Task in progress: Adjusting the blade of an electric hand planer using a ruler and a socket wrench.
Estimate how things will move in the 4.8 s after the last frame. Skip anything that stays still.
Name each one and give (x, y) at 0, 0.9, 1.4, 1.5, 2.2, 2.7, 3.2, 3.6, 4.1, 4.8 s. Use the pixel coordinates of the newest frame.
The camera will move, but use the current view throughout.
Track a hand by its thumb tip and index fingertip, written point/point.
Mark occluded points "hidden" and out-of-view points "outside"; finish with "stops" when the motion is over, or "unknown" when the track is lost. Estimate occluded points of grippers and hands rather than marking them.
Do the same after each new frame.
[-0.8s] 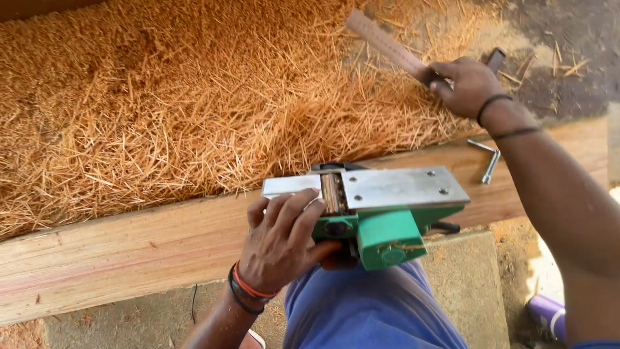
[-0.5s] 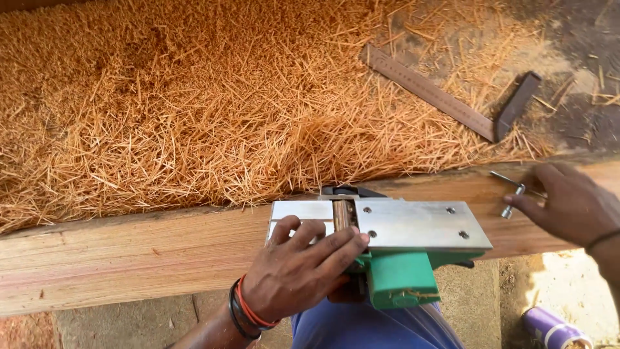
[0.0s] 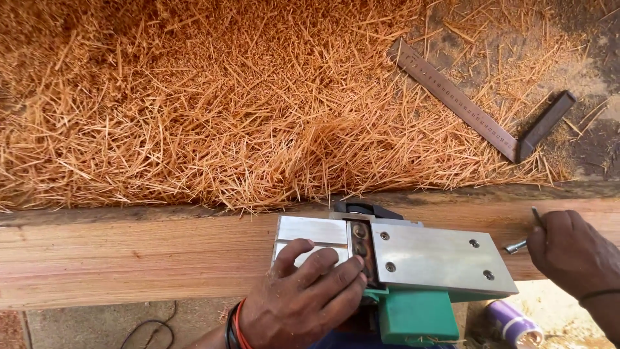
metal T-handle socket wrench: (526, 242) (378, 220) (369, 215) (372, 218) (370, 216) (379, 211) (379, 236) (378, 236) (380, 236) (380, 257)
green electric hand planer: (392, 273) (388, 256) (384, 255) (384, 255) (384, 256) (384, 254) (386, 255) (385, 253) (383, 256) (379, 255)
right hand: (537, 229)/(549, 223) (422, 216)/(383, 211) (383, 222)/(376, 213) (387, 222)/(377, 215) (384, 212)/(374, 212) (408, 217)/(386, 212) (407, 252)/(379, 234) (394, 263)/(367, 225) (391, 253)/(371, 226) (410, 274)/(382, 254)

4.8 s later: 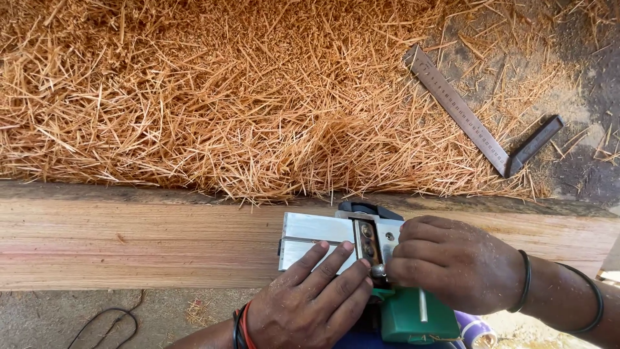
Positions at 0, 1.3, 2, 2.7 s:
green electric hand planer: (387, 269) (385, 282) (353, 314) hidden
left hand: (352, 309)/(363, 282) (349, 310)/(362, 284) outside/(267, 316) (309, 341)/(267, 320)
right hand: (416, 291)/(391, 269) outside/(405, 279) unknown

